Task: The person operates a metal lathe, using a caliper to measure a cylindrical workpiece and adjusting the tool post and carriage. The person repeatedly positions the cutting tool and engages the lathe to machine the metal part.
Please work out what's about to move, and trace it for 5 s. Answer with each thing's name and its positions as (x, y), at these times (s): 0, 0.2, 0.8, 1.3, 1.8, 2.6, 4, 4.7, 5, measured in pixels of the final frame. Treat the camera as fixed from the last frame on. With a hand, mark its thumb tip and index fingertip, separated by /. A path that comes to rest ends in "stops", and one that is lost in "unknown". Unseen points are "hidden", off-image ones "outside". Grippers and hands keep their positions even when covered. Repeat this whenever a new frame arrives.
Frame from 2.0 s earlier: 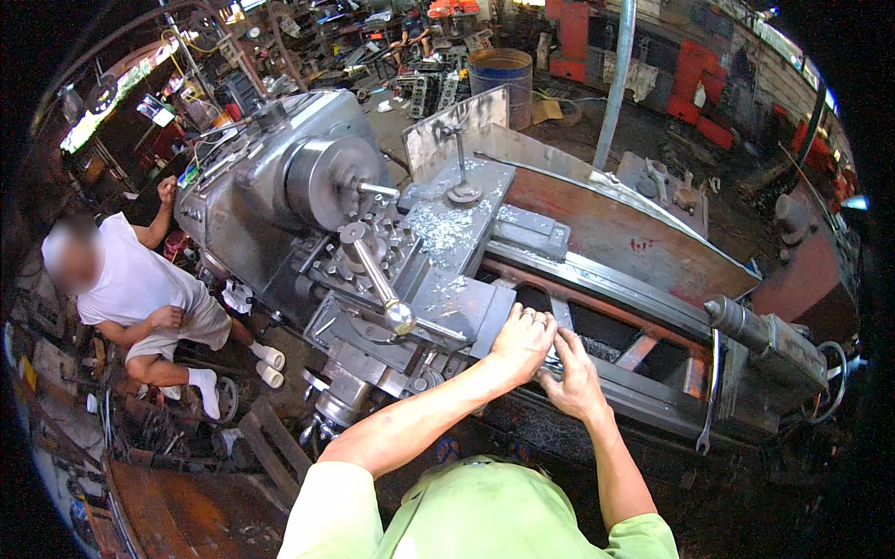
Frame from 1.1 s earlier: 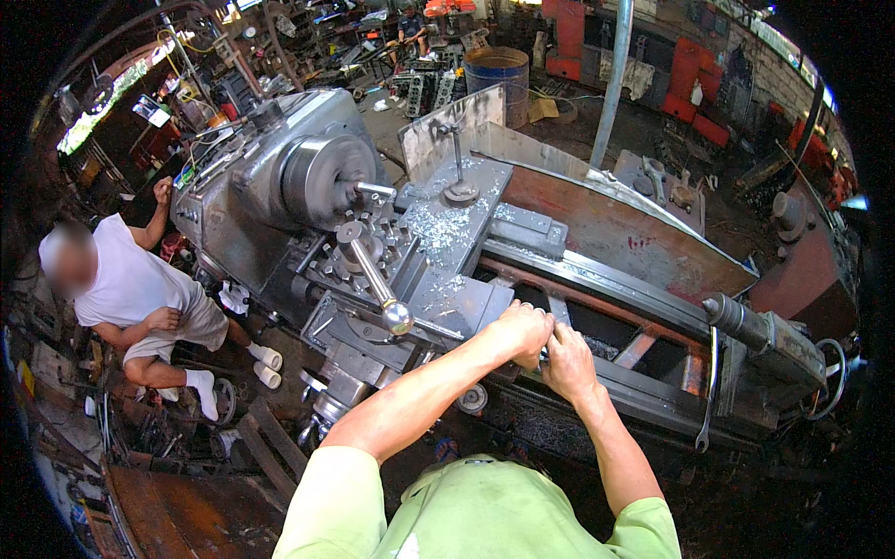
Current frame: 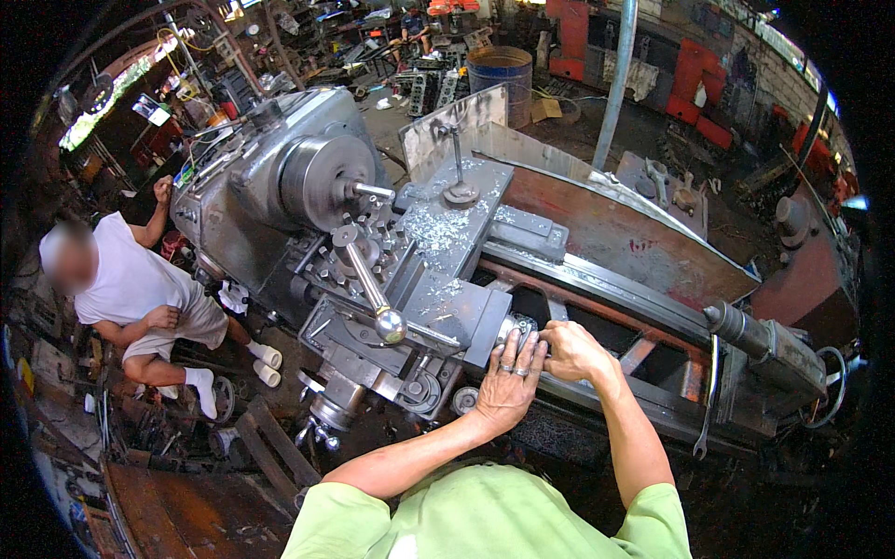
left hand: (528, 379)/(541, 342) (528, 376)/(541, 338) (532, 362)/(544, 327) (536, 353)/(546, 321) (536, 347)/(543, 316) (524, 362)/(541, 325) (535, 359)/(549, 311) (529, 360)/(537, 328) (533, 350)/(540, 320)
right hand: (545, 360)/(540, 340) (543, 362)/(545, 344) (544, 361)/(552, 351) (542, 359)/(544, 357) (543, 355)/(541, 357) (542, 371)/(551, 339) (532, 347)/(545, 343) stops

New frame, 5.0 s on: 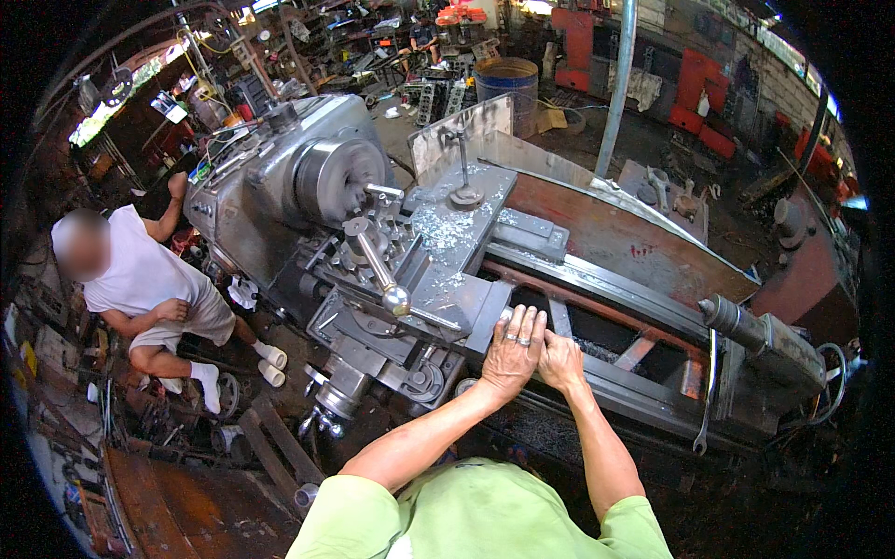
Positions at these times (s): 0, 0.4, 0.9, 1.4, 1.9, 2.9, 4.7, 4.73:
left hand: (533, 344)/(540, 313) (536, 338)/(542, 307) (533, 336)/(541, 305) (526, 353)/(542, 311) (526, 361)/(536, 323) (531, 379)/(535, 331) (537, 346)/(544, 316) (537, 345)/(544, 315)
right hand: (536, 336)/(537, 334) (535, 333)/(535, 340) (537, 332)/(535, 334) (548, 373)/(545, 339) (539, 351)/(543, 327) (547, 353)/(541, 332) (545, 359)/(540, 356) (546, 359)/(540, 355)

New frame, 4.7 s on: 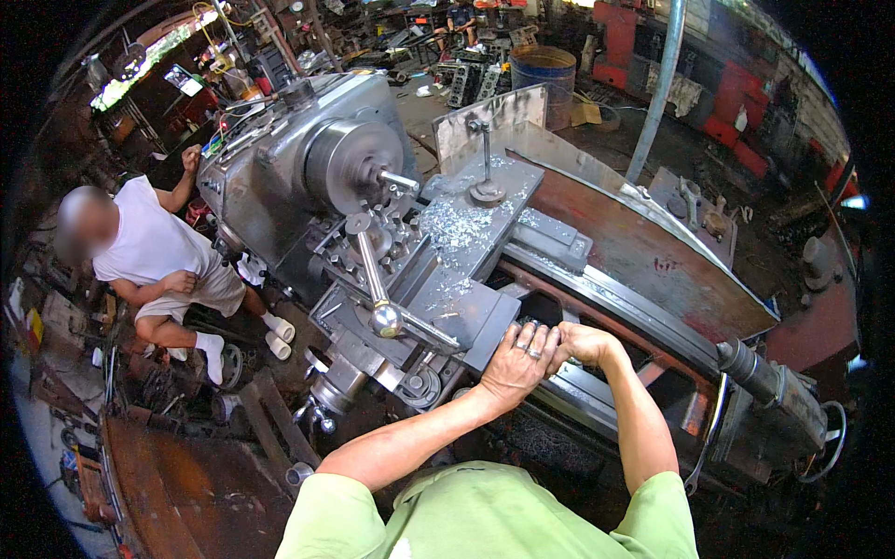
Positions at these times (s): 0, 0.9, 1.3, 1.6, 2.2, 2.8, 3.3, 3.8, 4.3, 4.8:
metal compound slide crank handle: (552, 352) (557, 361) (551, 363) (549, 361) (547, 359) (543, 363) (547, 361) (548, 360) (547, 364) (544, 368)
left hand: (542, 358)/(553, 329) (526, 363)/(550, 325) (529, 368)/(547, 338) (527, 376)/(541, 344) (531, 372)/(549, 346) (530, 373)/(542, 339) (537, 359)/(550, 330) (542, 352)/(553, 323) (539, 348)/(553, 317) (530, 360)/(551, 320)
right hand: (549, 372)/(544, 366) (552, 368)/(561, 338) (545, 369)/(554, 344) (543, 362)/(555, 344) (535, 355)/(552, 352) (539, 349)/(548, 352) (542, 343)/(545, 344) (542, 342)/(542, 349) (546, 343)/(540, 349) (548, 387)/(551, 348)

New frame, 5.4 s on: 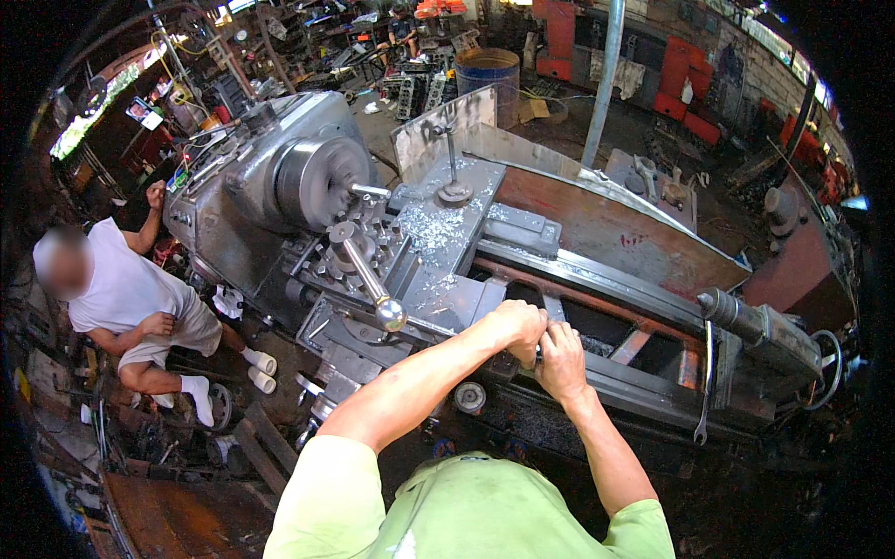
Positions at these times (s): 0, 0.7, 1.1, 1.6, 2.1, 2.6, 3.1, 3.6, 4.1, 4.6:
metal compound slide crank handle: (538, 351) (540, 344) (538, 341) (542, 335) (543, 331) (542, 331) (547, 332) (542, 346) stops
left hand: (522, 364)/(531, 325) (530, 357)/(538, 311) (530, 381)/(534, 333) (529, 355)/(538, 320) (530, 344)/(538, 312) (530, 340)/(535, 306) (517, 353)/(532, 315) (521, 360)/(531, 325) (522, 365)/(522, 341) (530, 353)/(541, 307)
right hand: (538, 354)/(538, 330) (545, 353)/(541, 336) (543, 351)/(536, 332) (544, 355)/(549, 343) (540, 353)/(546, 346) (538, 350)/(531, 349) (540, 342)/(547, 319) (536, 355)/(544, 326) (528, 346)/(541, 330) (527, 340)/(538, 336)

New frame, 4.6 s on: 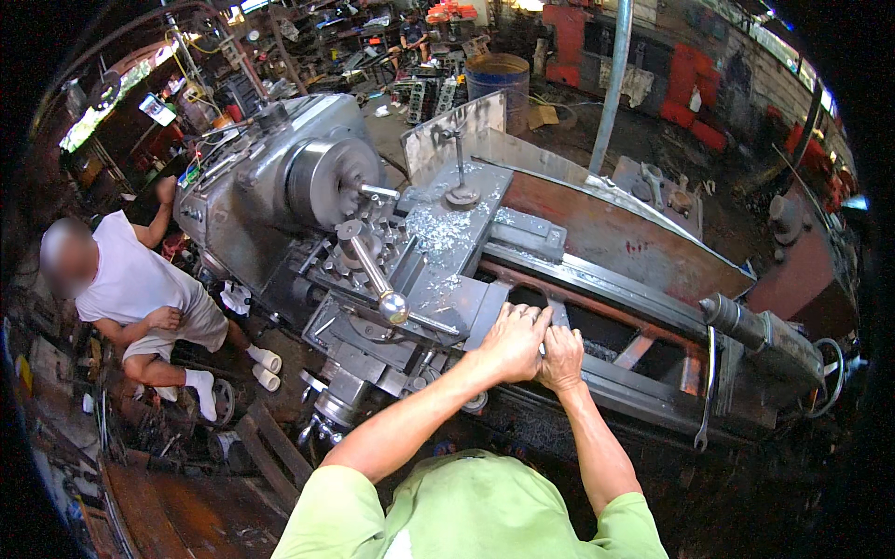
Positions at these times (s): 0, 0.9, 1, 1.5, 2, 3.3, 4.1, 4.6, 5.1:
right hand: (530, 343)/(542, 338) (533, 332)/(533, 331) (533, 331)/(533, 331) (536, 329)/(532, 336) (545, 373)/(549, 330) (542, 353)/(546, 338) (538, 348)/(547, 351) (539, 346)/(547, 353) (539, 337)/(539, 339)

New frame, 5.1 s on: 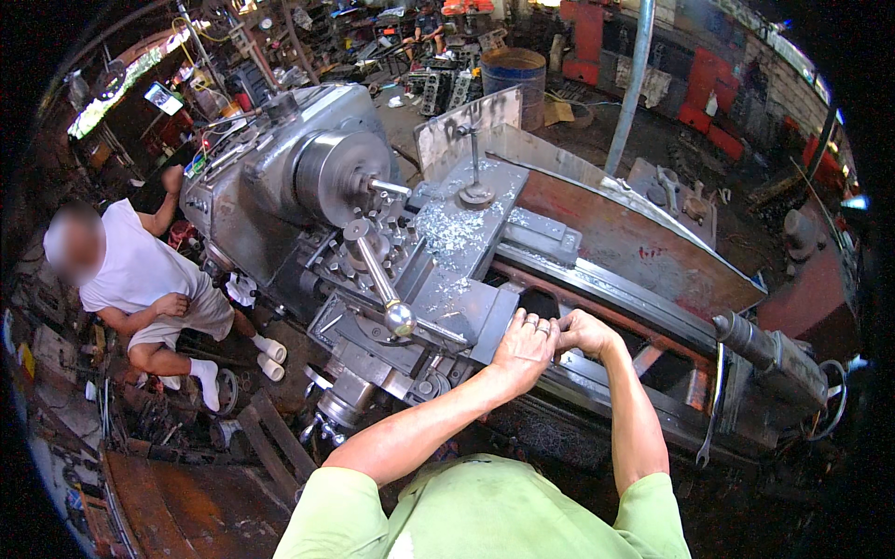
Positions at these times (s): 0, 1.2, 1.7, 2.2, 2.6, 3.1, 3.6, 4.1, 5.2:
metal compound slide crank handle: (557, 342) (551, 356) (547, 359) (547, 359) (549, 359) (549, 363) (550, 357) (552, 352) (558, 350)
right hand: (549, 344)/(548, 346) (543, 356)/(552, 341) (543, 346)/(548, 341) (544, 336)/(545, 344) (549, 334)/(545, 339) (547, 378)/(554, 338) (551, 366)/(550, 337) (548, 358)/(552, 340) (550, 351)/(555, 360)

